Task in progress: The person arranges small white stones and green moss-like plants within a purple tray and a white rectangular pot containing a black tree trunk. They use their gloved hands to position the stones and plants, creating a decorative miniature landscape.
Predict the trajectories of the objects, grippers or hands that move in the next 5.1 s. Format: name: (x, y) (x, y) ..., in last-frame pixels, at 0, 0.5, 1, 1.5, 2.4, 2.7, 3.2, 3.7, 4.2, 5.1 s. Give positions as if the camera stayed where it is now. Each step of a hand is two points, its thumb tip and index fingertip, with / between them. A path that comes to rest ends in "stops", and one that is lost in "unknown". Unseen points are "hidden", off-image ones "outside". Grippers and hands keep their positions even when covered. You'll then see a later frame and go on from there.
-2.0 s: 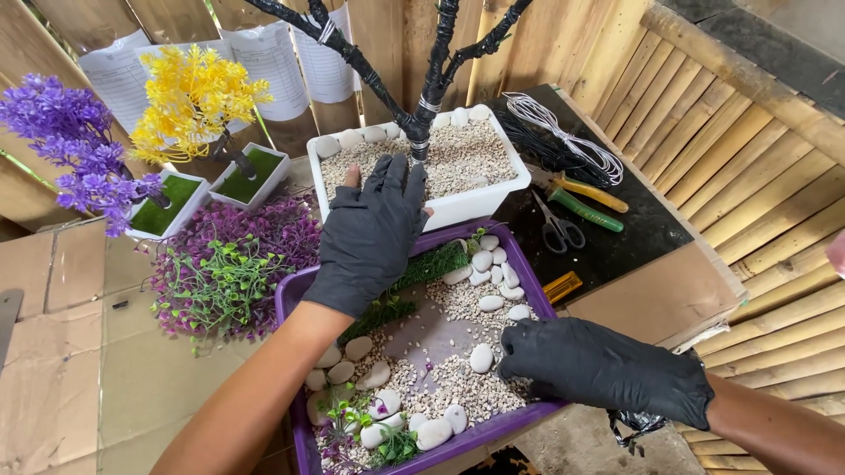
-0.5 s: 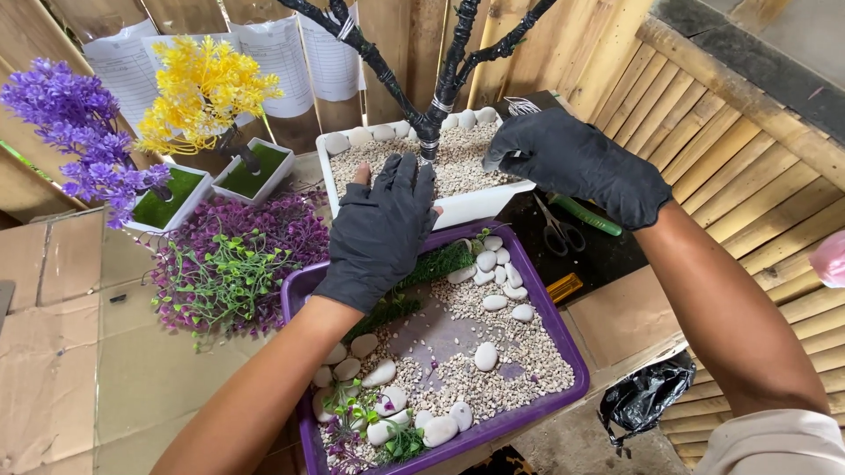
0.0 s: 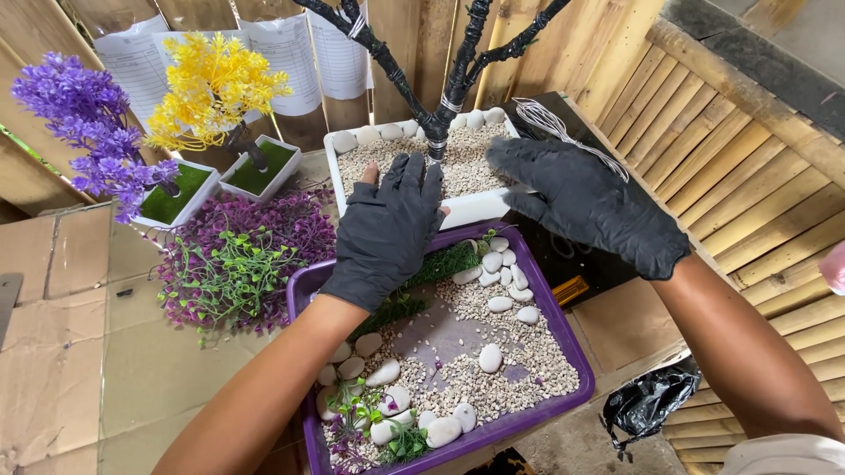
right hand: (500, 196)/(489, 158) (477, 232)/(473, 169) (495, 234)/(493, 168) (482, 235)/(486, 163) (446, 232)/(441, 184) (486, 295)/(483, 271) (503, 374)/(429, 378) (506, 331)/(457, 331) (516, 414)/(492, 390) (539, 393)/(513, 380)

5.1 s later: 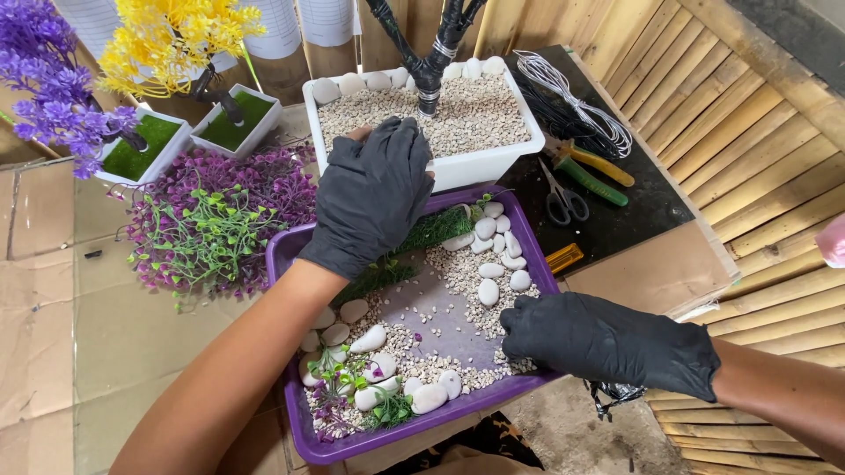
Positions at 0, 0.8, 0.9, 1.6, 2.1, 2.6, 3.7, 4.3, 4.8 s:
left hand: (452, 175)/(430, 126) (461, 185)/(423, 129) (463, 172)/(420, 129) (430, 172)/(395, 130) (428, 169)/(407, 119) (423, 169)/(414, 120) (430, 168)/(435, 126) (429, 172)/(413, 116) (424, 171)/(420, 124)
right hand: (531, 361)/(504, 348) (508, 340)/(490, 317) (494, 335)/(480, 314) (456, 145)/(448, 139) (441, 134)/(444, 131) (470, 148)/(470, 143) (481, 142)/(492, 142) (425, 229)/(437, 129) (428, 229)/(432, 130)

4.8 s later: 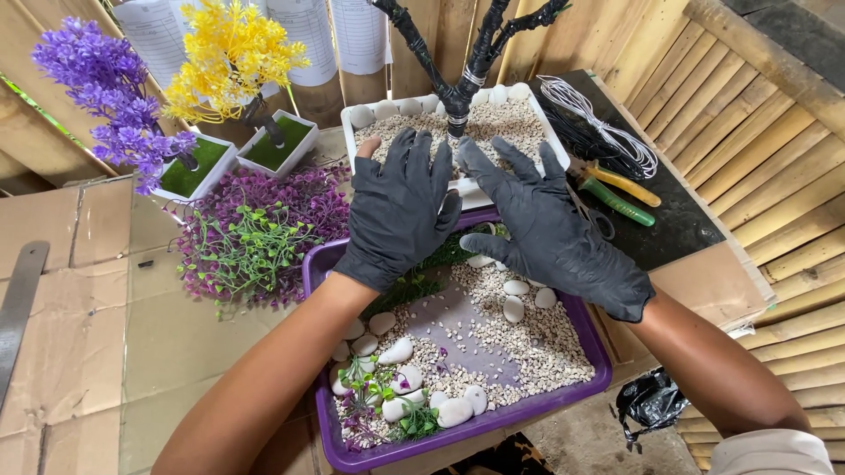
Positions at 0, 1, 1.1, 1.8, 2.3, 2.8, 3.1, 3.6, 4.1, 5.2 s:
left hand: (452, 191)/(449, 147) (470, 188)/(463, 140) (477, 188)/(456, 138) (469, 195)/(457, 148) (464, 184)/(441, 145) (457, 190)/(451, 147) stops
right hand: (456, 245)/(461, 153) (471, 224)/(470, 168) (468, 221)/(466, 169) (467, 228)/(469, 153) (462, 239)/(465, 161) (448, 231)/(459, 149) (448, 228)/(456, 145) (470, 231)/(472, 155) (489, 207)/(493, 155) (507, 184)/(492, 155)

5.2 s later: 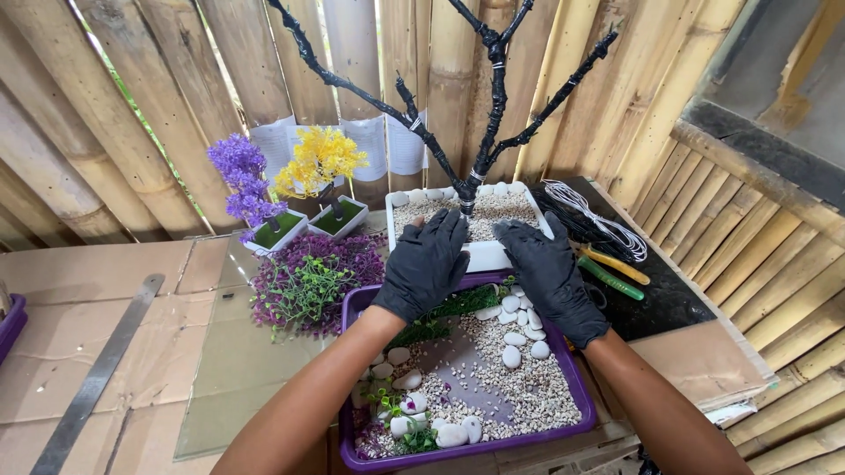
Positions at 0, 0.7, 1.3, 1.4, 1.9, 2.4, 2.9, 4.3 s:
left hand: (466, 255)/(466, 219) (455, 250)/(449, 214) (465, 260)/(447, 199) (463, 256)/(447, 201) (465, 262)/(446, 196) (460, 258)/(454, 205) (460, 260)/(462, 207) (465, 255)/(436, 199)
right hand: (508, 252)/(495, 229) (494, 250)/(493, 217) (478, 264)/(480, 201) (480, 256)/(479, 203) (480, 262)/(483, 199) (487, 256)/(492, 208) (475, 260)/(473, 206) (497, 258)/(511, 197)

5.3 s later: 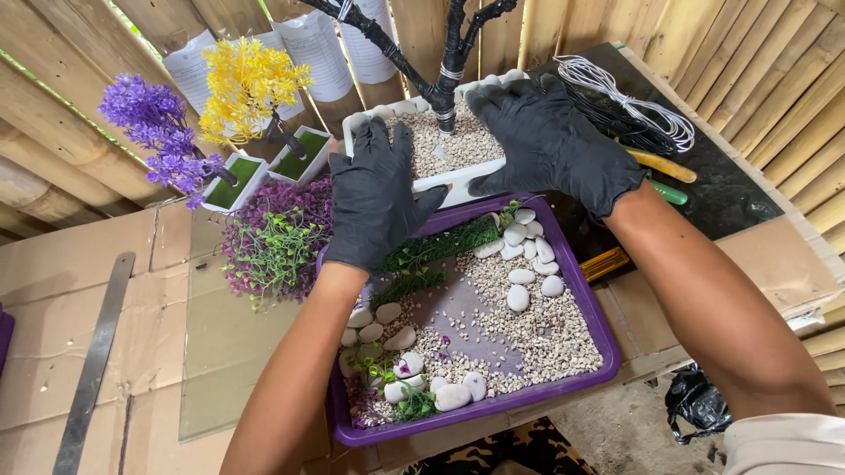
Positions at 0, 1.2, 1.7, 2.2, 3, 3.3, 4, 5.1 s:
small green leafy sprig: (375, 369) (375, 369) (375, 369) (375, 369) (375, 369) (375, 369) hidden (409, 272)
left hand: (445, 185)/(398, 119) (450, 188)/(411, 122) (448, 186)/(427, 120) (448, 187)/(432, 121) (439, 189)/(387, 130) (427, 192)/(383, 146) (422, 414)/(412, 338) (391, 274)/(397, 247)
right hand: (476, 199)/(473, 96) (455, 209)/(448, 113) (454, 202)/(451, 109) (455, 201)/(460, 101) (468, 185)/(472, 96) (468, 183)/(476, 101) (507, 140)/(522, 154) (438, 278)/(428, 263)

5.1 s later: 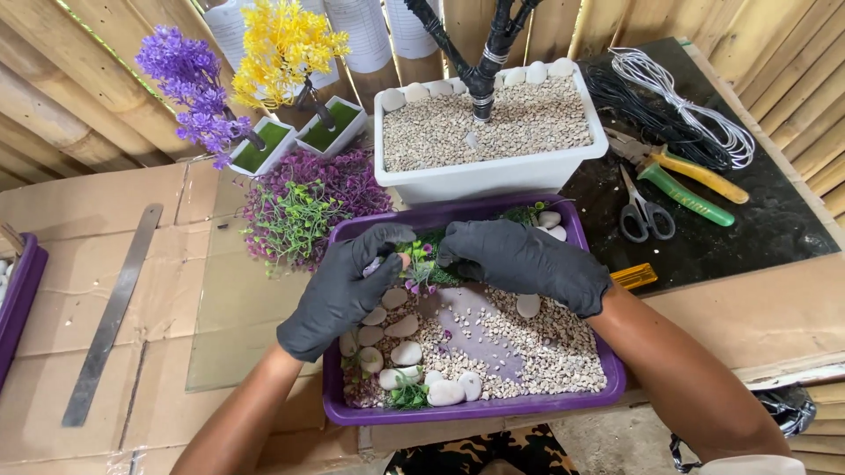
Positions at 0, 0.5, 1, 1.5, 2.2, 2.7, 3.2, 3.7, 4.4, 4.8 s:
long artificial grass strip: (451, 241) (451, 241) (451, 241) (451, 241) (451, 241) (446, 241) (411, 321) (411, 297) (457, 320) (457, 320)
small green leafy sprig: (421, 261) (385, 250) (408, 241) (396, 310) stops
left hand: (402, 262)/(412, 235) (378, 251)/(389, 221) (373, 259)/(386, 228) (388, 256)/(378, 214) (394, 272)/(403, 236) (393, 268)/(397, 227) (385, 267)/(393, 226) (388, 254)/(376, 221) (399, 272)/(386, 256) (407, 275)/(388, 257)
right hand: (451, 272)/(443, 255) (450, 244)/(447, 239) (438, 243)/(441, 241) (444, 243)/(447, 238) (518, 312)/(517, 292) (498, 230)/(502, 223) (444, 380)/(474, 360) (431, 349)/(445, 339) (493, 263)/(497, 252) (491, 265)/(496, 253)

